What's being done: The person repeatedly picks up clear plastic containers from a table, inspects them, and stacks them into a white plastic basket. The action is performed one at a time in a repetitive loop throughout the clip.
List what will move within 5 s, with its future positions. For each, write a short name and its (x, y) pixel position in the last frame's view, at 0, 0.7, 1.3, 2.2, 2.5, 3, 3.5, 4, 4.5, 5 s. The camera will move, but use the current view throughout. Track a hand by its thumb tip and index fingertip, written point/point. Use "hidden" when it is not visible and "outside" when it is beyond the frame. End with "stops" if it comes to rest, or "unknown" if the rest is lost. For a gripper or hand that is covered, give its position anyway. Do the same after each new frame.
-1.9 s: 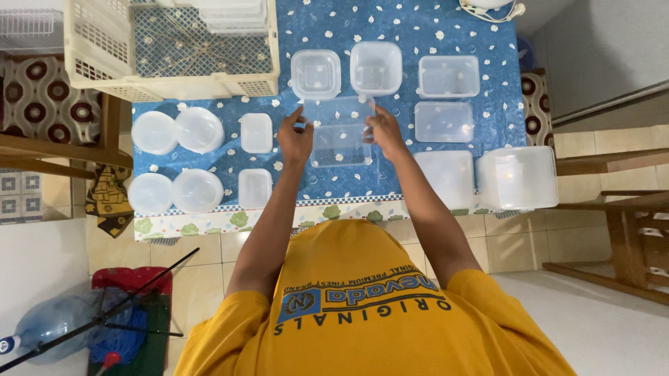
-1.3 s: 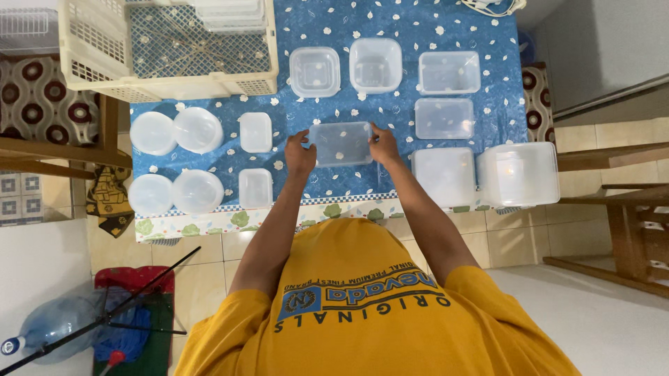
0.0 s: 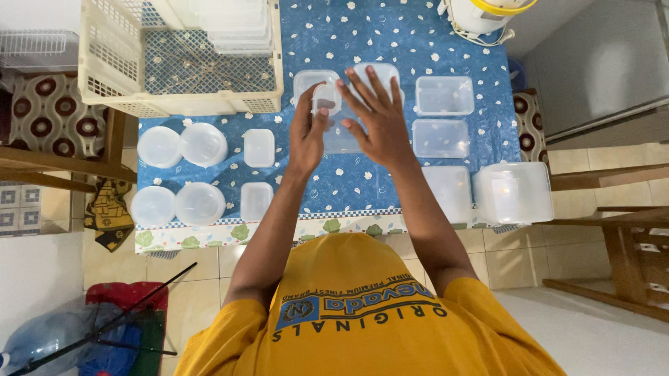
clear rectangular container: (350, 119) (348, 96) (349, 111) (247, 88) (229, 64) outside outside outside outside outside
clear rectangular lid: (350, 116) (348, 93) (349, 109) (253, 90) (234, 66) outside outside outside outside outside
left hand: (323, 110)/(322, 84) (304, 96)/(291, 83) (294, 97)/(300, 80) (191, 96)/(192, 89) (169, 64)/(174, 63) outside outside outside outside outside
right hand: (341, 120)/(339, 83) (320, 149)/(324, 107) (402, 87)/(386, 72) (285, 63)/(281, 60) (265, 56)/(261, 43) outside outside outside outside outside

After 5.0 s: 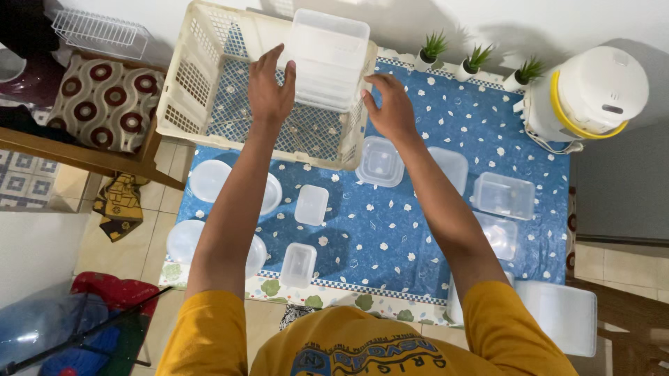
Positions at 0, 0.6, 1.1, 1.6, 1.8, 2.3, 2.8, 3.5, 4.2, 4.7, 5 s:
clear rectangular container: (504, 195) (504, 195) (504, 195) (504, 195) (504, 195) (504, 195) (504, 195) (506, 207) (527, 215) (536, 249) (522, 246)
left hand: (292, 62)/(280, 45) (303, 182)/(290, 161) (336, 224)/(327, 204) (463, 253)/(472, 235) (501, 277)/(516, 261) (514, 277)/(523, 265) (507, 241)/(503, 209) (517, 239)/(503, 207) (536, 227)/(530, 225) (538, 258)/(532, 254) (517, 264)/(513, 260)
right hand: (363, 93)/(367, 79) (367, 184)/(365, 167) (384, 230)/(383, 211) (499, 281)/(512, 267) (535, 305)/(549, 293) (559, 299)/(569, 291) (574, 240)/(589, 230) (579, 229)/(587, 223) (597, 251)/(602, 251) (604, 307)/(604, 307) (586, 304)/(589, 306)

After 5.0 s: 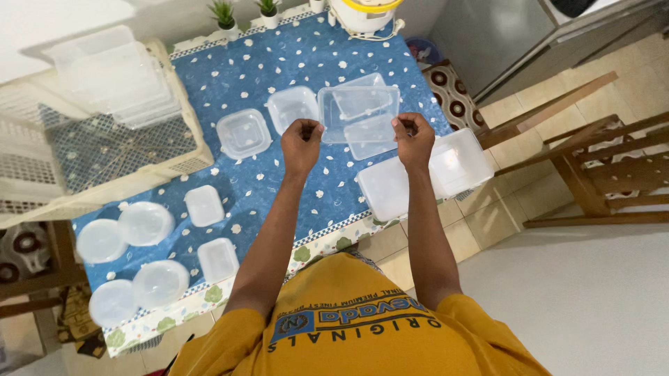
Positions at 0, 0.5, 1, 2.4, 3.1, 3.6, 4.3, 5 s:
clear rectangular container: (359, 114) (255, 141) (268, 191) (279, 200) stops
clear rectangular lid: (372, 137) (372, 137) (372, 137) (372, 137) (370, 136) (373, 139) (381, 131) (319, 122)
left hand: (321, 126)/(318, 126) (212, 173)/(209, 173) (232, 215)/(226, 207) (337, 152)/(329, 135) (363, 157)/(350, 145) (370, 159)/(355, 146) (359, 148)/(355, 142) (281, 155)/(268, 129)
right hand: (393, 120)/(397, 119) (286, 143)/(288, 139) (281, 194)/(283, 184) (373, 152)/(380, 134) (385, 126)/(402, 106) (391, 129)/(406, 110) (397, 136)/(417, 114) (341, 139)/(347, 112)

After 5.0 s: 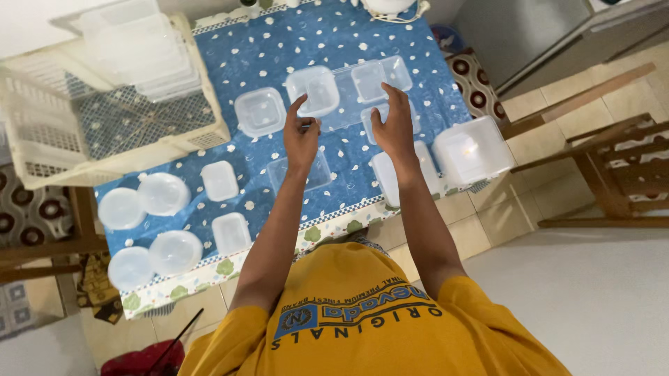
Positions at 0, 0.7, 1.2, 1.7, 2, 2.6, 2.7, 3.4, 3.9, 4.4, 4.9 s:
clear rectangular container: (299, 172) (299, 172) (299, 172) (299, 172) (300, 177) (271, 130) (270, 126) (253, 118) (264, 108) (215, 131) (140, 130)
clear rectangular lid: (350, 97) (282, 132) (289, 146) (298, 177) (299, 175) (269, 127) (268, 123) (251, 116) (262, 106) (213, 129) (136, 128)
left hand: (316, 124)/(305, 98) (232, 151)/(233, 150) (245, 162)/(237, 151) (259, 189)/(257, 179) (265, 185)/(261, 178) (216, 142)/(209, 130) (213, 138)/(201, 118) (176, 141)/(175, 120) (198, 145)/(193, 123) (141, 160)/(136, 140) (68, 163)/(65, 154)
right hand: (375, 111)/(383, 83) (304, 123)/(297, 106) (310, 142)/(308, 126) (314, 167)/(311, 156) (314, 169)/(312, 157) (300, 126)/(298, 106) (281, 122)/(293, 84) (265, 131)/(272, 76) (236, 158)/(247, 112) (240, 115)/(237, 99) (171, 111)/(168, 106)

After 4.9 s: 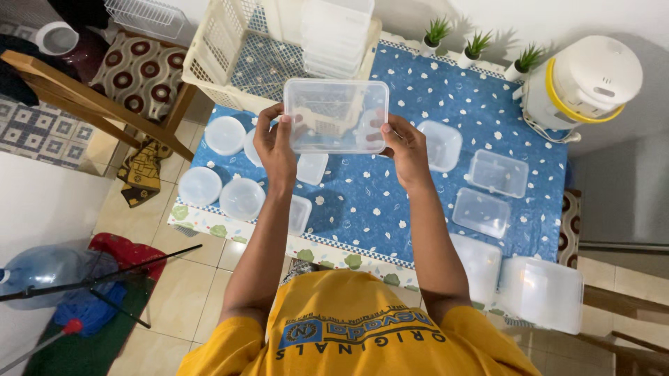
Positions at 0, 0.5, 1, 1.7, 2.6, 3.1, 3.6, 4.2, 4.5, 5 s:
clear rectangular container: (336, 117) (337, 49) (341, 10) stops
clear rectangular lid: (336, 115) (339, 50) (342, 11) (342, 13) (340, 6) stops
left hand: (286, 115)/(286, 106) (287, 31)/(288, 32) (303, 5)/outside (305, 1)/outside outside (300, 14)/outside (301, 97)/(286, 64) (399, 144)/(399, 112) (493, 189)/(504, 163) (517, 211)/(519, 202)
right hand: (384, 126)/(378, 117) (379, 54)/(371, 51) (376, 7)/(372, 11) (372, 11)/(371, 16) (378, 4)/outside (355, 26)/(360, 1) (350, 102)/(355, 75) (445, 164)/(461, 141) (542, 222)/(565, 207) (570, 242)/(582, 235)

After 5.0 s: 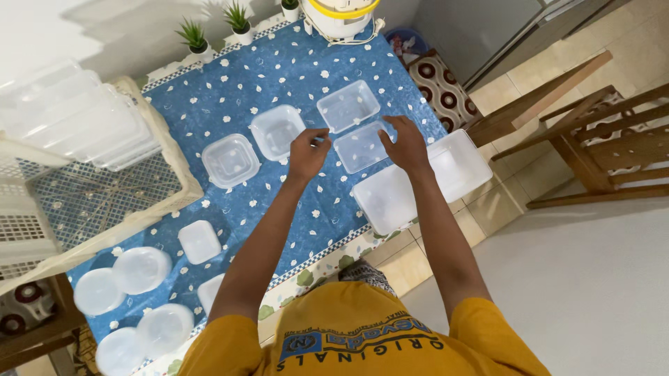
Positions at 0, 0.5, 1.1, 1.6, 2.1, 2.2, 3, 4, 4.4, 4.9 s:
clear rectangular container: (348, 106) (341, 107) (337, 105) (339, 99) (349, 99) (355, 101) (310, 147) (248, 239) (252, 243) (252, 243)
left hand: (329, 140)/(327, 130) (336, 134)/(319, 116) (335, 125)/(315, 113) (332, 124)/(316, 106) (326, 117)/(318, 107) (327, 118)/(321, 112) (269, 178)/(264, 170) (234, 257)/(223, 247) (228, 253)/(207, 239) (200, 228)/(177, 212)
right hand: (379, 130)/(384, 116) (370, 98)/(372, 90) (364, 96)/(365, 85) (369, 88)/(369, 81) (386, 94)/(387, 88) (392, 102)/(395, 100) (347, 157)/(350, 151) (273, 240)/(274, 222) (274, 232)/(272, 207) (262, 205)/(253, 181)

